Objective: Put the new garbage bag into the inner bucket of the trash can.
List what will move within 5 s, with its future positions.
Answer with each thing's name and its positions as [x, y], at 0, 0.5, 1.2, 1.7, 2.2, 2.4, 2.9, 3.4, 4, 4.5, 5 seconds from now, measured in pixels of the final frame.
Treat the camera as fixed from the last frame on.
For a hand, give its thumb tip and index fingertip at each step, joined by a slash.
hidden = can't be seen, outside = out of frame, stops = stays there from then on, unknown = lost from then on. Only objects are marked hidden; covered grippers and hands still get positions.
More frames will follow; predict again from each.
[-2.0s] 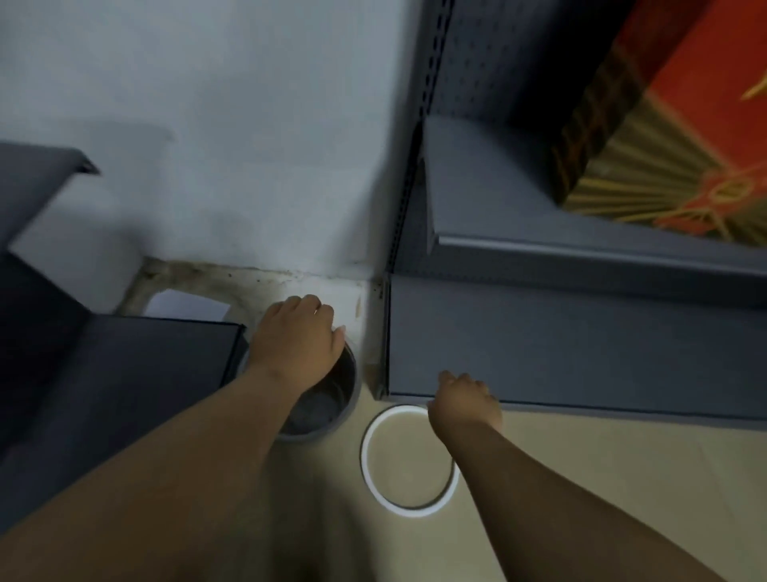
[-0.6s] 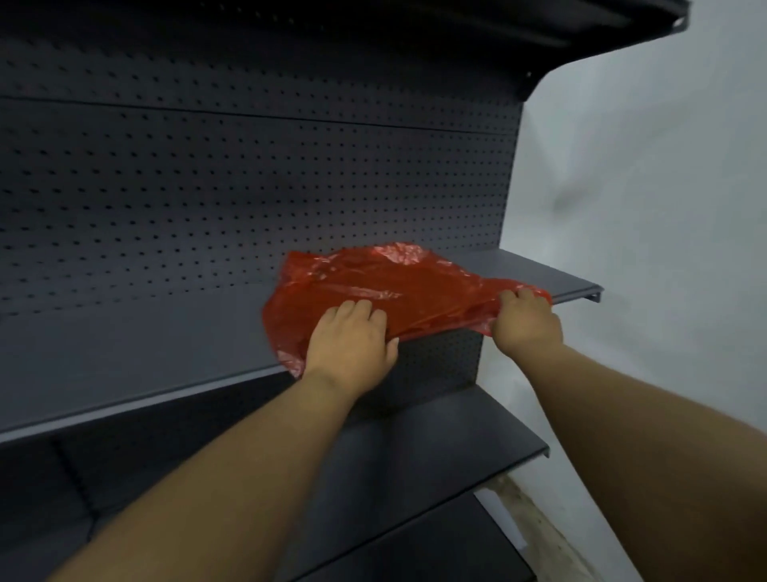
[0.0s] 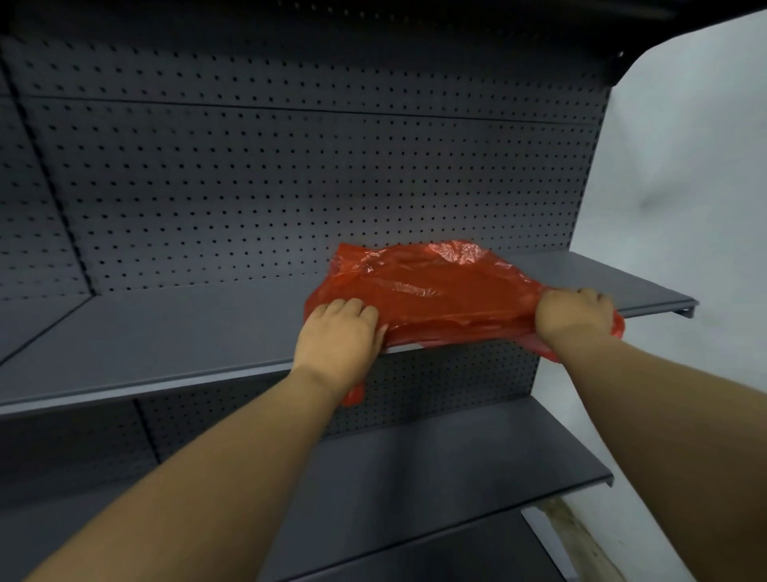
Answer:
red plastic garbage bag: [441, 298] [504, 322] outside outside outside outside outside outside outside outside outside
left hand: [384, 318]/[371, 316] [449, 327]/[434, 329] [715, 541]/[690, 540] outside outside outside outside outside outside outside outside
right hand: [558, 316]/[558, 308] [660, 369]/[646, 357] outside outside outside outside outside outside outside outside outside

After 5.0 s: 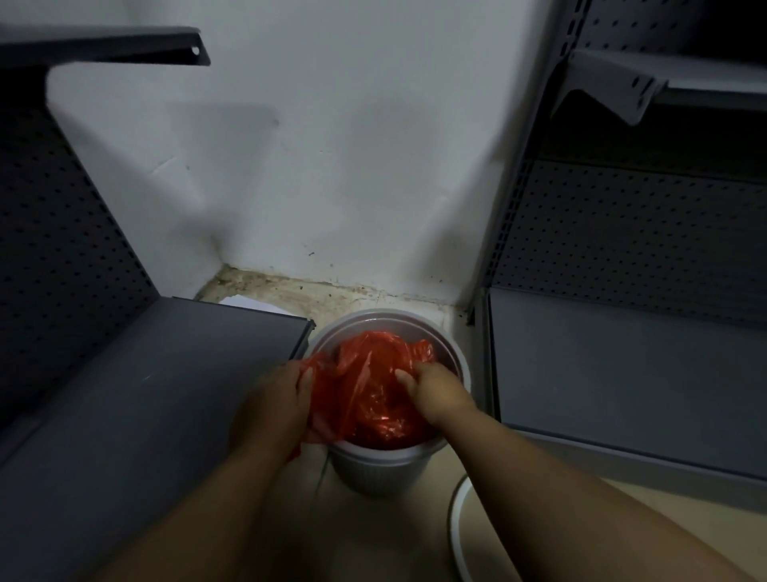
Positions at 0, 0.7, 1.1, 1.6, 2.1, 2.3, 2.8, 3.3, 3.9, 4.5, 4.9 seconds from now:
red plastic garbage bag: [369, 386] [384, 369] [377, 366] [394, 378] [399, 377] [394, 375] [391, 362] [384, 364] [382, 365] [383, 369] [384, 374]
left hand: [305, 363]/[315, 374] [309, 306]/[310, 317] [302, 301]/[302, 312] [298, 305]/[296, 311] [342, 352]/[361, 333] [314, 382]/[346, 357] [334, 348]/[334, 316] [340, 331]/[338, 300] [333, 325]/[329, 299] [351, 333]/[350, 309] [329, 321]/[337, 337]
right hand: [397, 370]/[402, 370] [450, 326]/[452, 310] [433, 396]/[410, 362] [512, 433]/[509, 428] [444, 349]/[454, 299] [441, 345]/[447, 297] [426, 345]/[433, 288] [408, 345]/[426, 304] [404, 331]/[406, 300] [406, 317]/[409, 303] [421, 305]/[418, 315]

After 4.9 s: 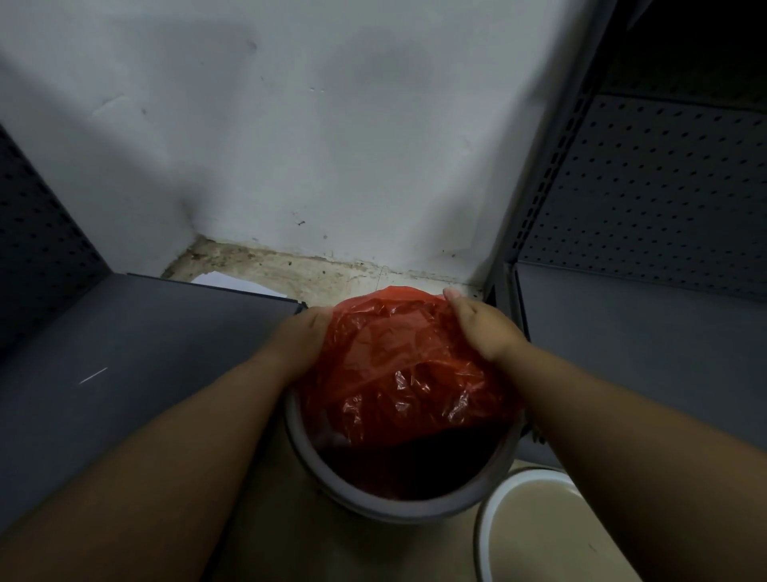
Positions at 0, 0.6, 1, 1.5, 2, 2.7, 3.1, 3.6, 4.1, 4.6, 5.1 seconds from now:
red plastic garbage bag: [399, 374] [401, 403] [400, 420] [406, 403] [430, 424] [424, 447] [416, 454] [409, 459] [412, 471] [406, 439] [407, 431]
gray trash can bucket: [403, 434] [403, 455] [400, 460] [402, 454] [406, 478] stops
left hand: [327, 305]/[336, 325] [305, 326]/[300, 366] [304, 368]/[320, 373] [290, 385]/[305, 383] [321, 386]/[320, 340] [382, 517]/[366, 502] [364, 572]/[347, 545] [314, 581]/outside [379, 438]/[375, 440] [373, 366]/[365, 328] [387, 358]/[384, 308]
right hand: [449, 284]/[441, 296] [476, 343]/[472, 330] [489, 374]/[484, 329] [487, 375]/[498, 333] [546, 502]/[500, 418] [543, 558]/[532, 511] [532, 556]/[538, 546] outside/[513, 552] [514, 411]/[485, 392] [470, 355]/[477, 340] [435, 351]/[442, 302]

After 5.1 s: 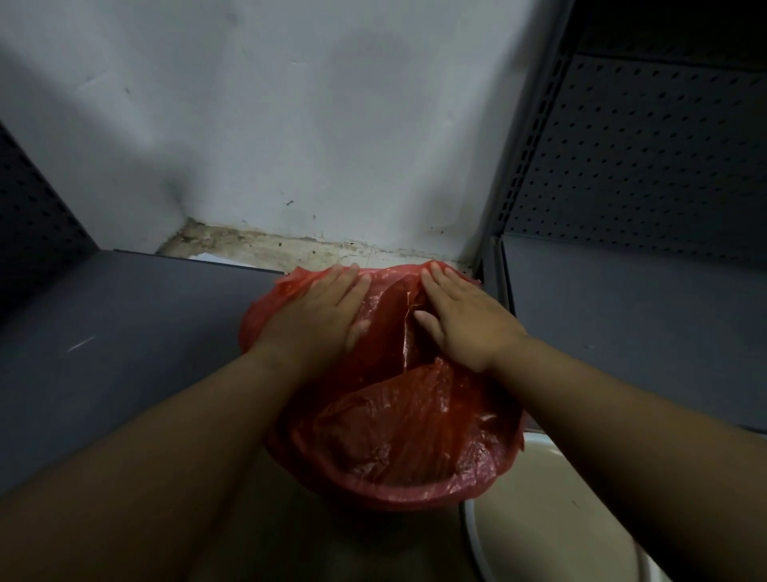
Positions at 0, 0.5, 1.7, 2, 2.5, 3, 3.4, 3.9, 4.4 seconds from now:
red plastic garbage bag: [389, 386] [392, 380] [381, 425] [389, 434] [392, 415] [389, 411] [384, 404] [388, 412] [386, 401]
left hand: [368, 316]/[365, 269] [323, 284]/[331, 284] [314, 392]/[272, 331] [359, 435]/[334, 340] [403, 528]/[380, 444] [405, 521]/[368, 481] [400, 508]/[357, 479] [338, 383]/[304, 327] [351, 328]/[340, 288]
right hand: [415, 308]/[423, 263] [443, 262]/[428, 278] [485, 431]/[512, 353] [465, 429]/[469, 328] [474, 489]/[469, 455] [446, 419]/[463, 411] [431, 365]/[435, 343] [459, 348]/[483, 313] [416, 313]/[415, 271]

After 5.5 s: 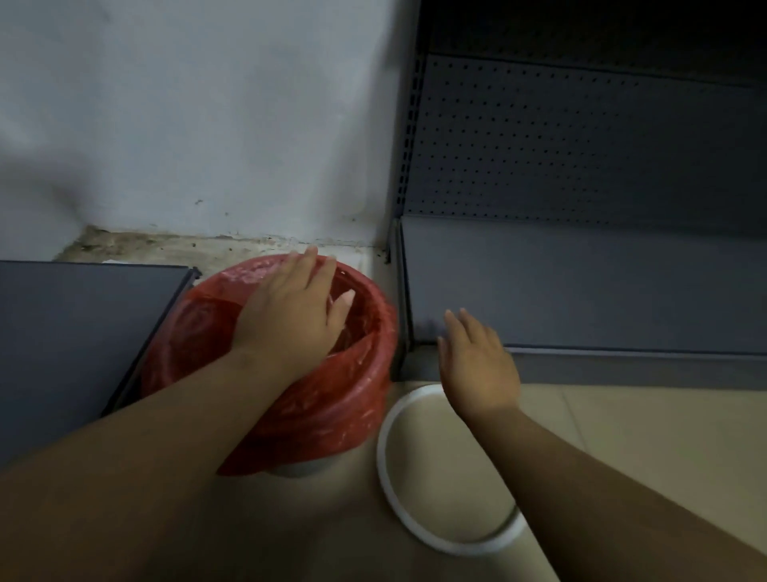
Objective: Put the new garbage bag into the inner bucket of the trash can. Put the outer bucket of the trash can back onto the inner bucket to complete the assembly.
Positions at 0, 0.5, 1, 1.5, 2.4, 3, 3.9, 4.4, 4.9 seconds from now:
white plastic trash can ring: [459, 469] [459, 469] [456, 469] [455, 470] [530, 350] [261, 330] [274, 343] [281, 345] [290, 348]
left hand: [347, 287]/[330, 248] [403, 301]/[382, 268] [398, 301]/[380, 273] [398, 301]/[381, 270] [320, 188]/[298, 155] [171, 254]/[159, 221] [185, 402]/[200, 287] [186, 411]/[213, 287] [234, 281]/[227, 283]
right hand: [441, 336]/[449, 309] [508, 454]/[508, 423] [509, 436]/[509, 430] [512, 420]/[504, 401] [539, 217]/[495, 216] [347, 242]/[334, 238] [352, 351]/[346, 260] [373, 381]/[354, 268] [297, 285]/[303, 242]

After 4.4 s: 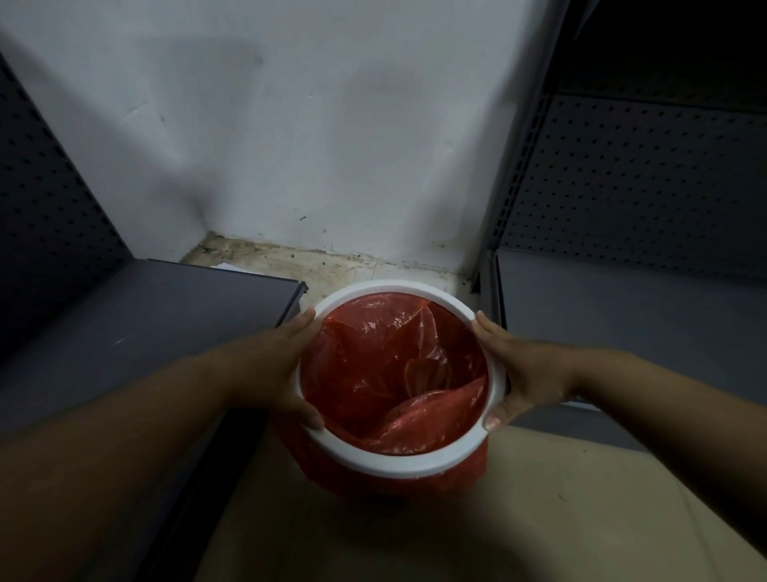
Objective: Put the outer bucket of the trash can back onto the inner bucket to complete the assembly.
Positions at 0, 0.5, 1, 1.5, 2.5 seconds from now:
white plastic trash can ring: [399, 378] [398, 378] [398, 381] [399, 379] [395, 357]
left hand: [324, 434]/[337, 311] [356, 308]/[343, 306] [353, 304]/[341, 302] [383, 438]/[336, 323] [380, 430]/[324, 316]
right hand: [485, 428]/[467, 307] [411, 318]/[416, 275] [405, 312]/[402, 287] [417, 452]/[436, 337] [428, 428]/[463, 325]

